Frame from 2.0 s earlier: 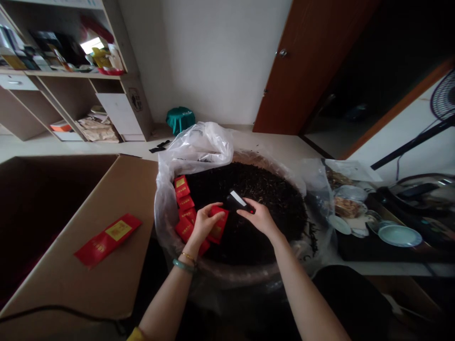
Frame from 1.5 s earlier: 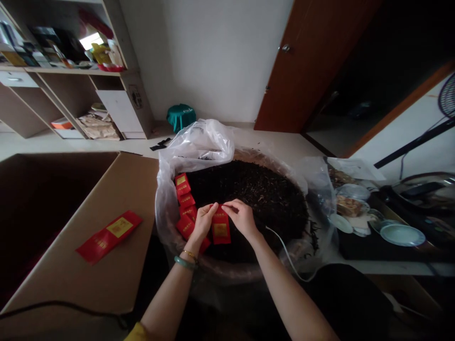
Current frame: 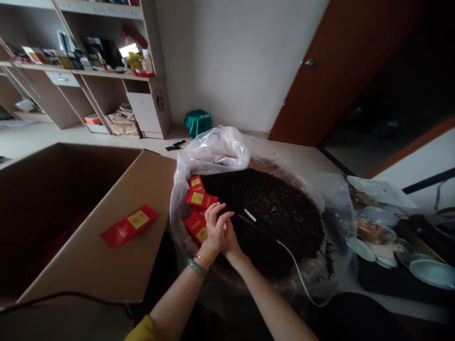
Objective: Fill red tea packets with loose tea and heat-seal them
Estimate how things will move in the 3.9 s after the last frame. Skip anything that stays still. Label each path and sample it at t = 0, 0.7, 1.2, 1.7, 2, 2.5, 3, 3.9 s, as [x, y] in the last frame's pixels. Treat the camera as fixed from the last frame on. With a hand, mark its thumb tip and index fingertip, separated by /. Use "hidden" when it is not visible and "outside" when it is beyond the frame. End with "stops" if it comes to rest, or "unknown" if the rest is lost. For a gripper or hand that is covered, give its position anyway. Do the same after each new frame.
red tea packet with yellow label: hidden [232, 212] [232, 222] [233, 224] [238, 217] [241, 216] [239, 222] [240, 221]
left hand: [226, 220]/[233, 213] [228, 211]/[222, 198] [235, 213]/[236, 212] [235, 215]/[236, 213] [237, 218]/[238, 216] [237, 223]/[241, 209] [237, 225]/[238, 213] [241, 229]/[239, 210]
right hand: [215, 225]/[210, 228] [233, 227]/[235, 229] [242, 212]/[238, 197] [240, 212]/[239, 217] [244, 216]/[243, 220] [241, 218]/[236, 216] [241, 213]/[237, 219] [242, 215]/[237, 223]

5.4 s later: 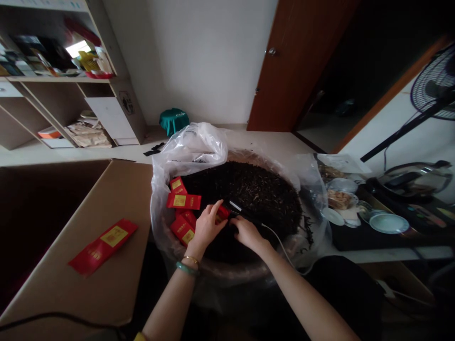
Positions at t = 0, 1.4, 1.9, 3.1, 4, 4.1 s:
red tea packet with yellow label: [223, 213] [217, 218] [219, 218] [222, 215] [215, 208] [215, 207]
left hand: [223, 220]/[222, 201] [212, 214]/[212, 220] [218, 212]/[222, 212] [216, 208]/[217, 208] [220, 214]/[215, 201] [220, 214]/[215, 200]
right hand: [238, 234]/[229, 228] [227, 243]/[220, 225] [237, 211]/[232, 202] [218, 194]/[215, 196] [218, 203]/[219, 209] [216, 204]/[217, 209]

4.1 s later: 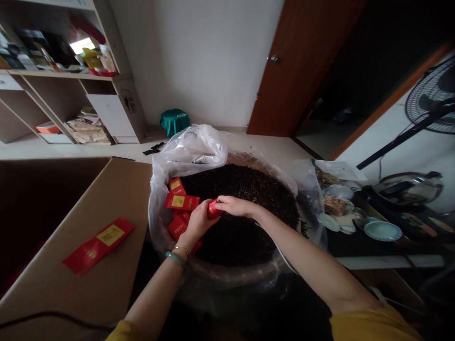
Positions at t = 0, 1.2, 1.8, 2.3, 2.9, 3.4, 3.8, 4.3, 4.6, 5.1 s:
red tea packet with yellow label: [213, 209] [214, 218] [222, 223] [218, 212] [214, 213] [211, 209] [211, 213] [216, 223] stops
left hand: [218, 216]/[213, 202] [216, 206]/[216, 205] [224, 230]/[224, 220] [226, 222]/[218, 202] [221, 220]/[216, 207] [219, 215]/[212, 206] [222, 221]/[214, 211] [219, 210]/[219, 210] [217, 209]/[216, 207] [220, 211]/[217, 206]
right hand: [214, 206]/[215, 211] [220, 210]/[218, 210] [230, 230]/[225, 224] [225, 213]/[219, 215] [220, 205]/[218, 203] [231, 197]/[229, 197] [217, 219]/[217, 217] [223, 211]/[223, 212] [223, 210]/[223, 201] [225, 210]/[224, 211]

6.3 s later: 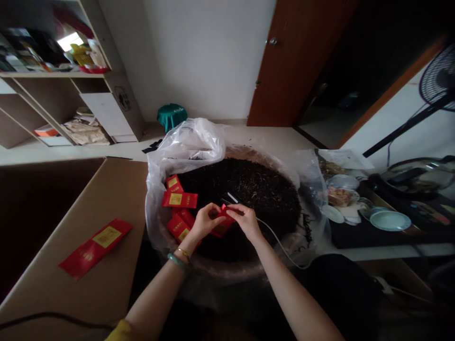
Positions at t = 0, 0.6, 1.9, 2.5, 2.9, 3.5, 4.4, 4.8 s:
red tea packet with yellow label: [223, 223] [224, 221] [217, 227] [213, 230] [216, 227] [217, 227] stops
left hand: [227, 217]/[220, 213] [228, 223]/[220, 217] [224, 213]/[217, 214] [221, 210]/[217, 212] [223, 210]/[221, 210] [221, 210]/[216, 211] [222, 211]/[220, 204] [228, 219]/[225, 217]
right hand: [227, 210]/[225, 206] [226, 219]/[221, 214] [223, 212]/[225, 219] [220, 219]/[218, 221] [221, 214]/[223, 221] [222, 212]/[224, 205] [223, 212]/[224, 212] [221, 212]/[221, 212]

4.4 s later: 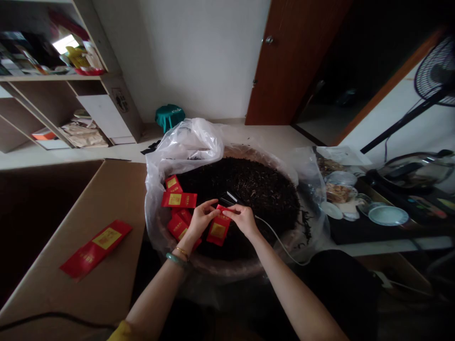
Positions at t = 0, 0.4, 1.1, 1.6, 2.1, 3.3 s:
left hand: [221, 210]/[219, 203] [227, 218]/[224, 216] [225, 217]/[225, 214] [227, 221]/[226, 218] unknown
right hand: [222, 211]/[223, 211] [220, 211]/[220, 211] [235, 206]/[235, 195] [228, 217]/[224, 206] [229, 216]/[226, 205] [239, 206]/[239, 196]

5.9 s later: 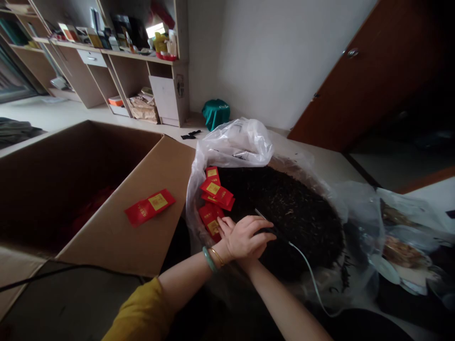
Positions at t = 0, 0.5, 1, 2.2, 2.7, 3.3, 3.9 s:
red tea packet with yellow label: [215, 227] [227, 218] [240, 209] [258, 220] [256, 223] [263, 211] [264, 213]

